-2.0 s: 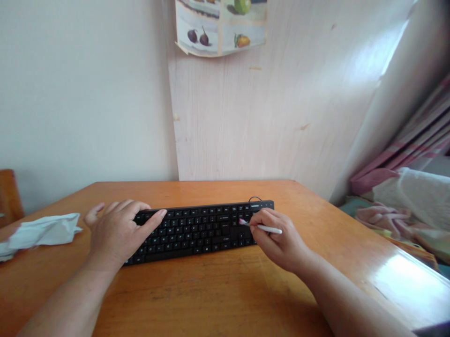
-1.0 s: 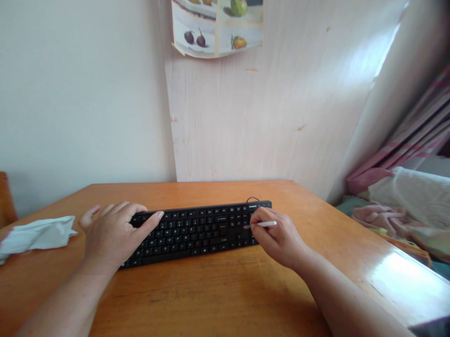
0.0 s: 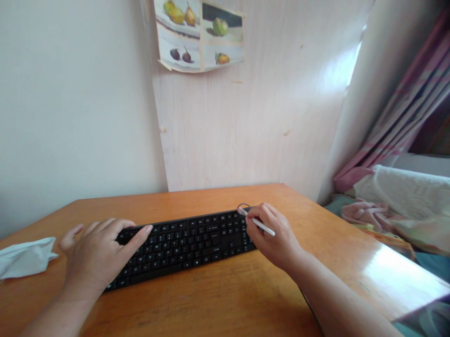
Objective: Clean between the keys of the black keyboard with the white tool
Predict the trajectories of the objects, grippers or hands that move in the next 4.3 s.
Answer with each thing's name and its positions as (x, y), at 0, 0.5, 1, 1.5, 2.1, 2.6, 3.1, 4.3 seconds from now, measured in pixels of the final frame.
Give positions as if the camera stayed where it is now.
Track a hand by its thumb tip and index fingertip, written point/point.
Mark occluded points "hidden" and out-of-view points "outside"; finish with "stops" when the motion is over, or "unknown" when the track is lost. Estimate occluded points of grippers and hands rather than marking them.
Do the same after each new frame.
small white cleaning brush: (257, 222) (252, 230) (257, 228) (250, 232) (247, 242) (249, 228) (244, 240) (240, 248)
right hand: (252, 220)/(251, 225) (251, 232)/(249, 235) (251, 229)/(252, 233) (246, 233)/(244, 236) (246, 244)/(244, 248) (244, 229)/(242, 231) (240, 242)/(239, 245) (238, 250)/(233, 254)

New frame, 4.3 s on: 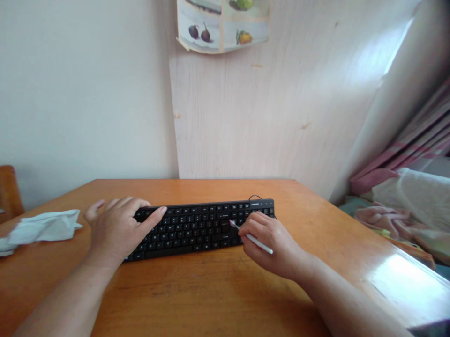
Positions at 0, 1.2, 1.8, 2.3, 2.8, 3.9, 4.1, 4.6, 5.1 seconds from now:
small white cleaning brush: (250, 237) (280, 208) (275, 205) (283, 205) (291, 202) (281, 198) (272, 203) (267, 210) (259, 219)
black keyboard: (201, 227) (197, 228) (194, 228) (194, 228) (195, 227) (188, 227) stops
right hand: (249, 239)/(244, 241) (272, 204)/(271, 207) (269, 199)/(268, 205) (278, 198)/(275, 200) (286, 196)/(283, 193) (275, 193)/(271, 198) (265, 201)/(261, 203) (259, 208)/(260, 213) (255, 219)/(253, 223)

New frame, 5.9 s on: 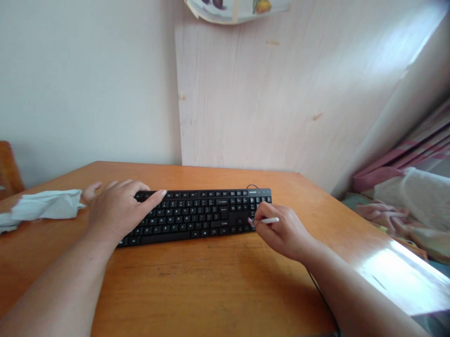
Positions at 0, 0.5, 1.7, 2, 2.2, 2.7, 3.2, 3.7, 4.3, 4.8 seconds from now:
small white cleaning brush: (264, 221) (272, 210) (279, 203) (274, 202) (270, 206) (269, 213) (271, 215) (277, 200) (271, 212) (273, 211)
right hand: (260, 224)/(261, 226) (263, 211)/(264, 214) (269, 202)/(271, 204) (266, 202)/(267, 205) (265, 205)/(266, 210) (265, 216)/(267, 219) (266, 219)/(268, 222) (268, 198)/(269, 202) (267, 213)/(268, 218) (268, 216)/(269, 217)

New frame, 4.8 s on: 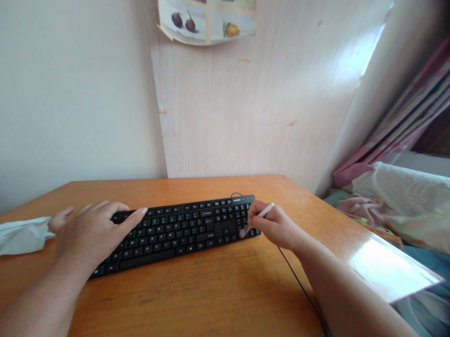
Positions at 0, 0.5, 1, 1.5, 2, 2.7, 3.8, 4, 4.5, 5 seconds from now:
small white cleaning brush: (257, 218) (255, 220) (265, 206) (262, 209) (260, 216) (258, 221) (265, 200) (267, 201) (265, 207) (263, 217)
right hand: (253, 223)/(254, 225) (251, 224)/(253, 227) (255, 207)/(258, 209) (256, 211)/(258, 214) (257, 220)/(259, 223) (257, 226)/(258, 228) (258, 199)/(260, 203) (259, 200)/(262, 205) (261, 210)/(263, 213) (262, 223)/(263, 226)

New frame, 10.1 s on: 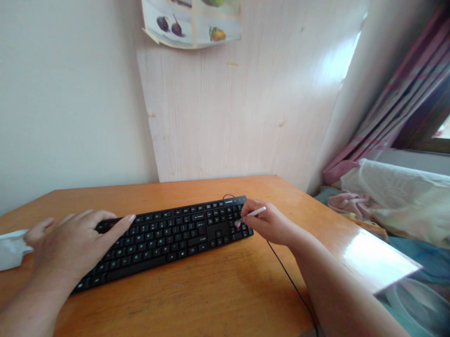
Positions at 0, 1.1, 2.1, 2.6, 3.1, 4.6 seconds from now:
small white cleaning brush: (250, 215) (248, 225) (246, 231) (243, 220) (246, 206) (266, 190)
right hand: (246, 220)/(248, 223) (247, 231)/(248, 234) (248, 237)/(247, 240) (238, 225)/(238, 227) (240, 208)/(236, 208) (256, 188)/(255, 190)

